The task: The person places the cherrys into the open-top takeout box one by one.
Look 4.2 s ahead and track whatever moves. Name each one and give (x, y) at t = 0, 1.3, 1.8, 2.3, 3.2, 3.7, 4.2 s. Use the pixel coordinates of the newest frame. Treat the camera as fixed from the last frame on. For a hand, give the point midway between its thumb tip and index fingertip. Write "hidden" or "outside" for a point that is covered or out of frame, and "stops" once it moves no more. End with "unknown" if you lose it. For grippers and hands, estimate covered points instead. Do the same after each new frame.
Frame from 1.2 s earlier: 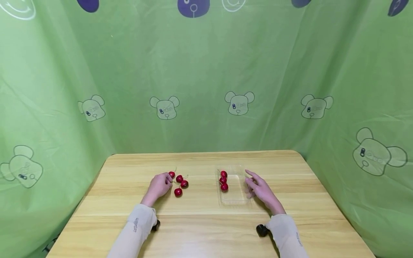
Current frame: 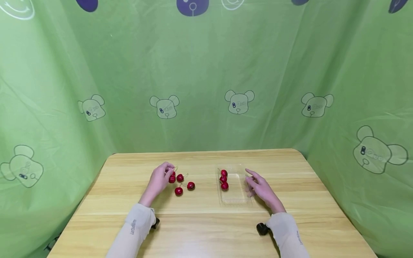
red cherry: (172, 179) (192, 180) (199, 182) (206, 185) (223, 189) (225, 192) (224, 192)
left hand: (185, 168) (200, 168) (204, 172) (211, 175) (230, 181) (231, 185) (230, 185)

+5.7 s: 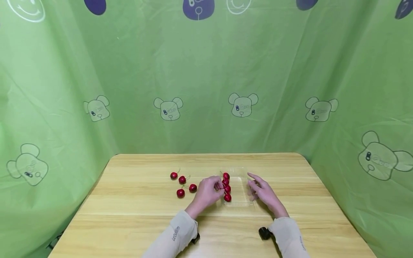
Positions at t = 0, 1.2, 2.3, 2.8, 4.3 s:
red cherry: (183, 180) hidden hidden hidden (198, 176)
left hand: (232, 189) (203, 172) (199, 176) (202, 170) (207, 170)

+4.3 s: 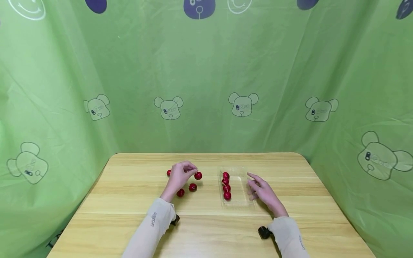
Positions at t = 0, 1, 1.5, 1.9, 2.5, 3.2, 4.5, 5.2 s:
red cherry: (198, 176) (203, 167) (200, 177) (203, 175) (209, 176) (218, 175) (229, 173) (228, 178)
left hand: (207, 169) (209, 167) (209, 167) (211, 167) (217, 168) (225, 167) (238, 168) (237, 171)

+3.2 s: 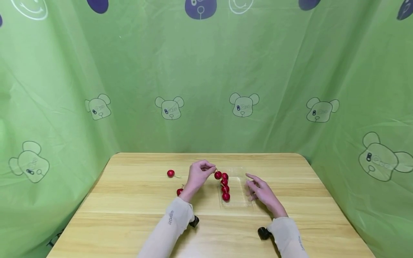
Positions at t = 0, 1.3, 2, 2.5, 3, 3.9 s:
red cherry: (218, 175) (230, 174) (229, 178) stops
left hand: (226, 167) (238, 168) (237, 171) (236, 171) (235, 170) (233, 170)

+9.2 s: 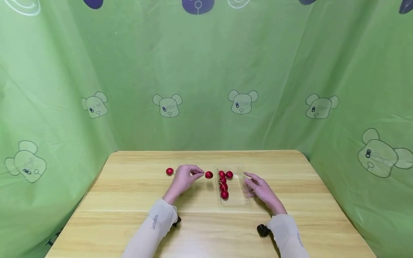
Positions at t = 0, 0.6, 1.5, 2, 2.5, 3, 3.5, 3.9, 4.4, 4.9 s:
red cherry: (209, 175) (217, 174) (228, 174) (229, 175) (229, 176) (230, 178) (230, 180) stops
left hand: (214, 173) (222, 172) (233, 172) (236, 173) (236, 174) (237, 175) (237, 176) (237, 175) (230, 172) (208, 173)

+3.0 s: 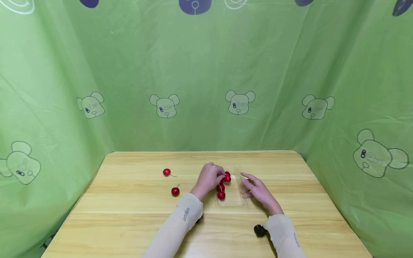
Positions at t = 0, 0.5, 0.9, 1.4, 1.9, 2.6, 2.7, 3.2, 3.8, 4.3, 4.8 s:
red cherry: (176, 191) (176, 191) (176, 191) (176, 191) (176, 191) (176, 191) (176, 191) (180, 190) (184, 188) (187, 185) (192, 184)
left hand: (235, 175) (234, 177) (234, 176) (227, 172) (205, 173) (188, 186) (187, 187) (187, 188) (190, 186) (193, 184) (197, 182)

